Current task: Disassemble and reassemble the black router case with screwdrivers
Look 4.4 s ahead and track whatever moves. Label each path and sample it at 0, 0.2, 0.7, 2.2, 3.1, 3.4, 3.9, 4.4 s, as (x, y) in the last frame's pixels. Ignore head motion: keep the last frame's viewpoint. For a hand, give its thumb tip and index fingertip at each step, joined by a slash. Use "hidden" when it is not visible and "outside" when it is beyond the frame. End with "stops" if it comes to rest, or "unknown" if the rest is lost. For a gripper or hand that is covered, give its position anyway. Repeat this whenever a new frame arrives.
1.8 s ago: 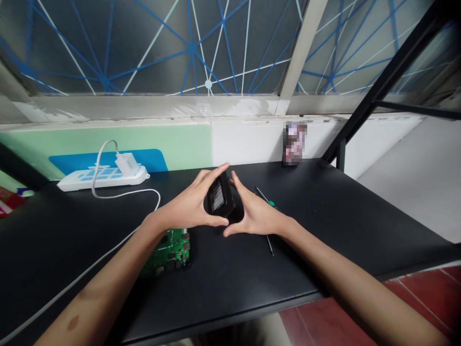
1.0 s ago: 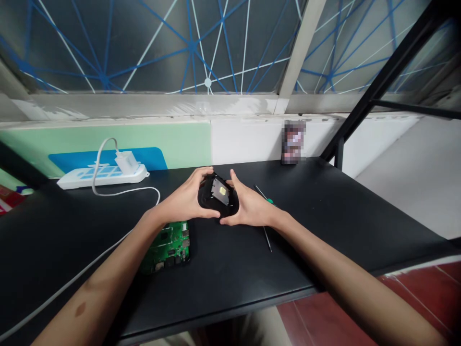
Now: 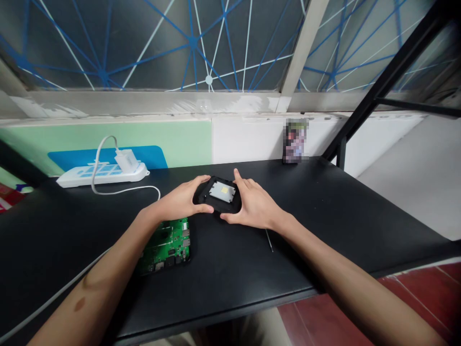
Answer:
black router cover with metal plate: (220, 195) (221, 195) (221, 197) (217, 226) (227, 245) (224, 241) (224, 239) (223, 236)
yellow and black screwdriver: (269, 241) (269, 241) (269, 241) (269, 241) (269, 241) (269, 241) (269, 241) (256, 203)
left hand: (215, 209)/(213, 177) (215, 208)/(214, 180) (216, 216)/(215, 176) (211, 254)/(214, 197) (198, 198)/(198, 183) (211, 232)/(212, 203) (215, 275)/(217, 214) (216, 268)/(214, 210)
right hand: (222, 217)/(236, 170) (221, 215)/(239, 168) (226, 221)/(236, 166) (231, 256)/(221, 183) (249, 275)/(227, 201) (243, 274)/(227, 203) (235, 240)/(230, 195) (248, 199)/(253, 192)

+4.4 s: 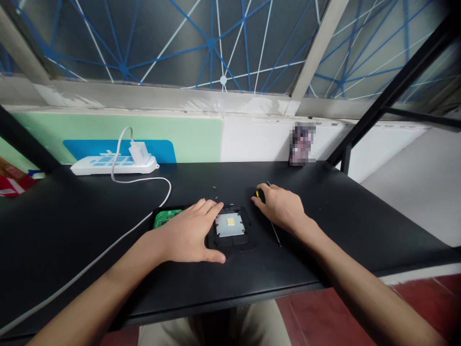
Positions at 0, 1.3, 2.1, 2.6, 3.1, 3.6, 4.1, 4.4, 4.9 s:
yellow and black screwdriver: (262, 202) (253, 177) (252, 179) (253, 180) stops
right hand: (255, 196)/(259, 191) (247, 175)/(259, 157) (249, 179)/(257, 160) (246, 182)/(259, 163) (249, 178)/(259, 163) (255, 178)/(257, 163) (246, 185)/(257, 168) (247, 182)/(259, 168) (259, 180)/(256, 165)

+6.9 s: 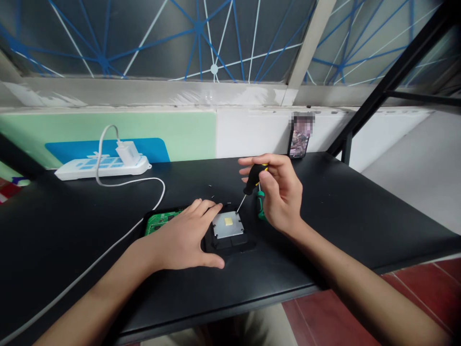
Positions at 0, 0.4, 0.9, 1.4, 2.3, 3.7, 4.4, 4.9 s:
right hand: (261, 173)/(254, 163) (248, 175)/(251, 165) (242, 181)/(251, 168) (259, 176)/(251, 160) (253, 175)/(250, 160) (260, 176)/(252, 156) (257, 176)/(249, 157) (251, 177)/(250, 158)

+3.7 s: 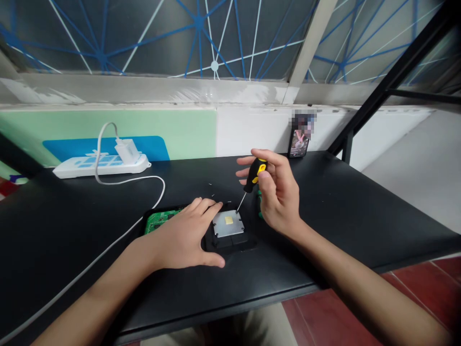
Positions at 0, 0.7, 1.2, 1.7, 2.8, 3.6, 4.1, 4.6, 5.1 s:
right hand: (262, 175)/(253, 154) (258, 175)/(250, 155) (252, 176)/(252, 156) (245, 180)/(251, 163) (267, 173)/(257, 154) (249, 181)/(253, 160) (258, 176)/(255, 156) (265, 173)/(256, 155) (256, 174)/(260, 147)

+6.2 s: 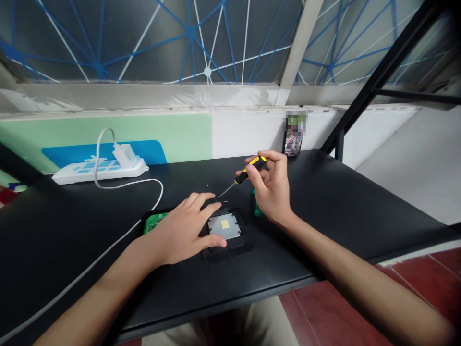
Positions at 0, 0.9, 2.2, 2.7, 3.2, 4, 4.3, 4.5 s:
yellow and black screwdriver: (246, 173) (256, 171) (253, 198) (252, 201) (251, 201) (252, 202) (255, 203) (254, 204)
left hand: (227, 240)/(223, 205) (222, 231)/(218, 207) (224, 274)/(219, 210) (224, 270)/(221, 211) (223, 268)/(220, 211) stops
right hand: (248, 168)/(259, 157) (259, 163)/(270, 150) (254, 193)/(256, 172) (256, 191)/(256, 177) (252, 191)/(249, 178) (250, 191)/(248, 177) (270, 191)/(253, 184) (248, 200)/(247, 182)

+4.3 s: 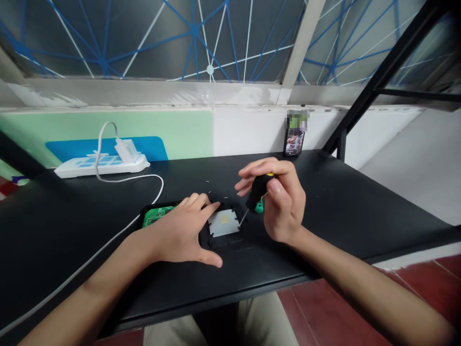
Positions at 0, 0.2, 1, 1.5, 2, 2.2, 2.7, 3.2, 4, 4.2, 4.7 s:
right hand: (270, 181)/(254, 175) (248, 191)/(248, 173) (251, 192)/(248, 173) (265, 182)/(250, 166) (267, 178)/(257, 164) (265, 180)/(258, 170) (263, 179)/(252, 163) (242, 185)/(245, 172) (261, 181)/(252, 159) (256, 184)/(251, 168) (264, 182)/(252, 167)

